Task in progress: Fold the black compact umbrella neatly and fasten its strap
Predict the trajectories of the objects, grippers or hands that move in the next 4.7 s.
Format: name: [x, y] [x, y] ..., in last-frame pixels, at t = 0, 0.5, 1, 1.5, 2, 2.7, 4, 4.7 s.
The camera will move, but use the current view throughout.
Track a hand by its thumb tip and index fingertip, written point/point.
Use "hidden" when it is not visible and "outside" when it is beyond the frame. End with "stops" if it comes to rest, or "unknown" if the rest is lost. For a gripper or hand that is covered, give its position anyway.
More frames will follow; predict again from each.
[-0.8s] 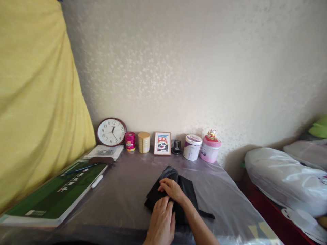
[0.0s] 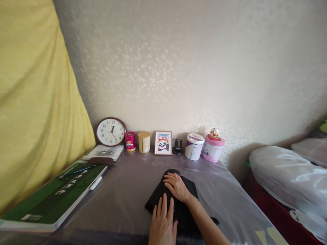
left hand: [172, 218]/[173, 199] [172, 218]/[169, 198] [171, 217]/[168, 198] [171, 217]/[169, 198] [169, 215]/[167, 198] [166, 214]/[161, 203] [169, 220]/[173, 198] [169, 219]/[170, 197]
right hand: [166, 183]/[163, 182] [177, 169]/[174, 170] [198, 191]/[196, 192] [194, 191]/[194, 193] [179, 176]/[178, 178] [165, 180]/[165, 176] [169, 185]/[165, 182] [169, 179]/[165, 177]

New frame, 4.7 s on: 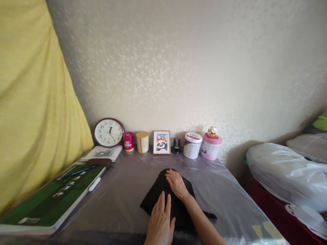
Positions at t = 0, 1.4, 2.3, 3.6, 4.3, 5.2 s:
black compact umbrella: [170, 197] [172, 201] [170, 202] [167, 201] [170, 201] [184, 198]
left hand: [168, 218]/[169, 196] [160, 236]/[163, 200] [165, 233]/[163, 213] [159, 241]/[165, 203] [154, 243]/[164, 201] outside/[164, 191]
right hand: [167, 179]/[163, 177] [186, 176]/[183, 181] [165, 175]/[168, 169] [167, 178]/[162, 178] [179, 180]/[175, 175] [206, 188]/[201, 189]

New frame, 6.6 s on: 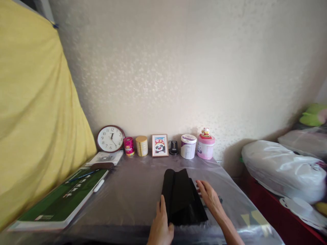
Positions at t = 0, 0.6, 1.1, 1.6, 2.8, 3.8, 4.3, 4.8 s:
left hand: [166, 226]/[161, 196] [168, 228]/[163, 198] [168, 228]/[165, 207] [174, 222]/[172, 199] [167, 230]/[171, 196] [167, 227]/[168, 198] [168, 225]/[166, 202] [168, 214]/[166, 201]
right hand: [197, 183]/[194, 184] [171, 180]/[170, 176] [161, 187]/[163, 179] [160, 186]/[158, 191] [180, 170]/[180, 168] [173, 179]/[173, 180] [165, 183]/[166, 180] [161, 184]/[160, 190]

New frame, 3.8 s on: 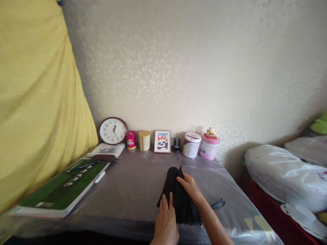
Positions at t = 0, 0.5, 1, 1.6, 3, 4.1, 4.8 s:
left hand: [168, 225]/[170, 195] [169, 223]/[167, 200] [170, 212]/[169, 199] [173, 207]/[175, 204] [171, 214]/[171, 193] [173, 223]/[170, 192] [166, 222]/[164, 200]
right hand: [177, 177]/[176, 178] [168, 180]/[168, 177] [164, 181]/[162, 187] [163, 185]/[159, 190] [169, 168]/[167, 170] [188, 186]/[186, 187] [165, 180]/[165, 176]

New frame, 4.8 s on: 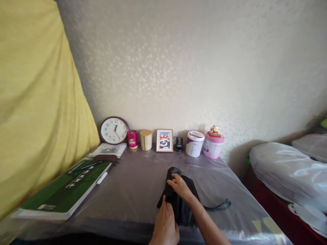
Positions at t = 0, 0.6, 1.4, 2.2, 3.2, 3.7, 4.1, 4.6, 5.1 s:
left hand: [171, 224]/[168, 201] [173, 223]/[172, 197] [168, 230]/[168, 196] [168, 224]/[167, 195] [167, 227]/[167, 198] [167, 224]/[165, 202] [171, 212]/[170, 203] [170, 217]/[172, 199] [170, 218]/[166, 195]
right hand: [169, 181]/[169, 177] [165, 183]/[161, 185] [167, 171]/[165, 175] [196, 186]/[194, 188] [171, 178]/[171, 173] [165, 181]/[165, 177] [163, 183]/[161, 186] [166, 188]/[161, 189] [166, 174]/[162, 177]

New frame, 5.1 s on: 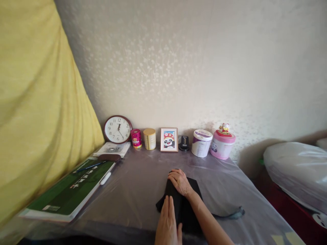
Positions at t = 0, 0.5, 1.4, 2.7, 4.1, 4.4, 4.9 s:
left hand: [175, 226]/[171, 199] [179, 224]/[172, 198] [176, 225]/[171, 200] [176, 230]/[178, 211] [170, 234]/[172, 201] stops
right hand: [170, 177]/[166, 180] [195, 176]/[193, 173] [191, 191]/[190, 187] [167, 190]/[164, 189] [181, 170]/[178, 168] [197, 181]/[192, 182] [186, 192]/[187, 185]

